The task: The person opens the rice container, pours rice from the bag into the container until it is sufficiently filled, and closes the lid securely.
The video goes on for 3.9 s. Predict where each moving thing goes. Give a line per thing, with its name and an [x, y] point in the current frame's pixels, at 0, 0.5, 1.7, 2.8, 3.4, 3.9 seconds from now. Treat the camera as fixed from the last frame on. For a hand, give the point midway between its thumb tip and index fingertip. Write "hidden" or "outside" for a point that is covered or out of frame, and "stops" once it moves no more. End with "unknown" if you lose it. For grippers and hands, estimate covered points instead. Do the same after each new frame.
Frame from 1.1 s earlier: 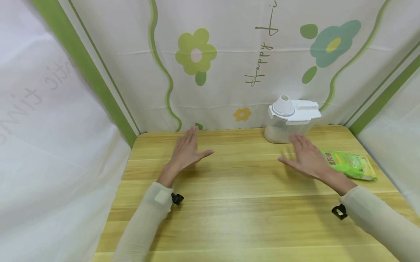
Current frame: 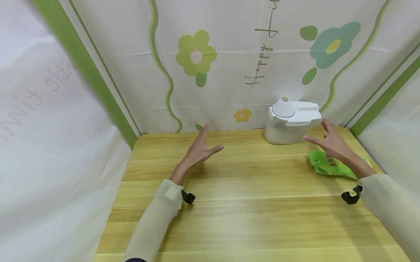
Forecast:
white lidded rice container with spout: [291, 122] [291, 122] [291, 122] [279, 123] [273, 125] [271, 125]
left hand: [215, 134] [217, 131] [229, 127] [247, 119] [253, 117] [258, 116]
right hand: [318, 127] [317, 119] [309, 111] [297, 114] [293, 116] [288, 114]

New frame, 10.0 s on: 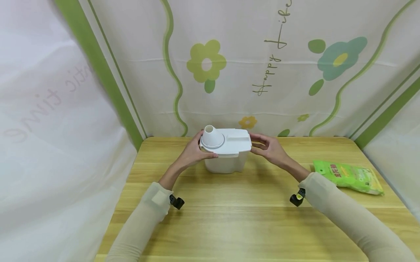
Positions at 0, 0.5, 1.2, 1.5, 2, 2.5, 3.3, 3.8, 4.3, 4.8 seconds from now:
left hand: [214, 143] [214, 143] [214, 143] [214, 143] [212, 142] [212, 142] [214, 139] [213, 135] [213, 133] [215, 129]
right hand: [249, 143] [249, 143] [255, 142] [256, 140] [255, 141] [246, 141] [240, 144] [245, 145] [246, 147] [243, 151]

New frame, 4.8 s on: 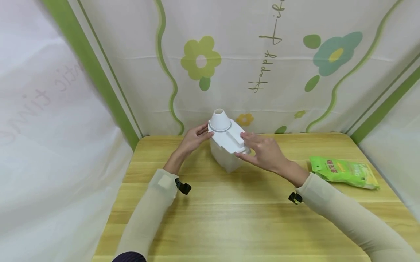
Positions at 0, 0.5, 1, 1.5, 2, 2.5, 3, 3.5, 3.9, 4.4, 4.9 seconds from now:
left hand: [211, 127] [212, 125] [210, 124] [218, 135] stops
right hand: [239, 149] [234, 154] [236, 148] [240, 143] [236, 145] [237, 146] [240, 141] [241, 135] stops

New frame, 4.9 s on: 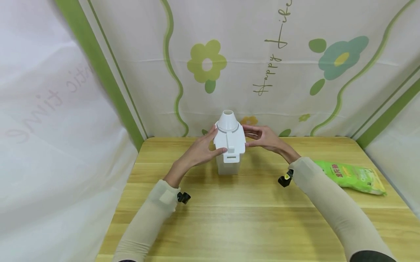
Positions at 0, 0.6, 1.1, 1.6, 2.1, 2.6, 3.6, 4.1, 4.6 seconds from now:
left hand: [222, 138] [222, 138] [222, 138] [223, 138] [223, 138] [223, 138] [229, 135] stops
right hand: [244, 136] [244, 135] [243, 136] [245, 135] [246, 135] [246, 135] [240, 121] [231, 121] [230, 123]

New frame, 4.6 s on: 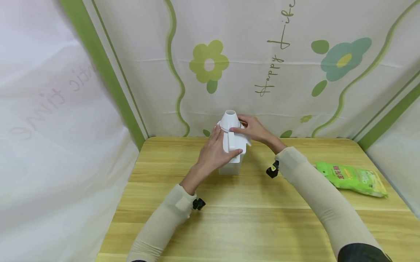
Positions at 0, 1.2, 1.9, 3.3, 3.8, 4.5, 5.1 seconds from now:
left hand: [232, 138] [219, 138] [215, 132] [221, 133] [221, 133] [223, 134] [223, 134]
right hand: [231, 123] [245, 129] [251, 136] stops

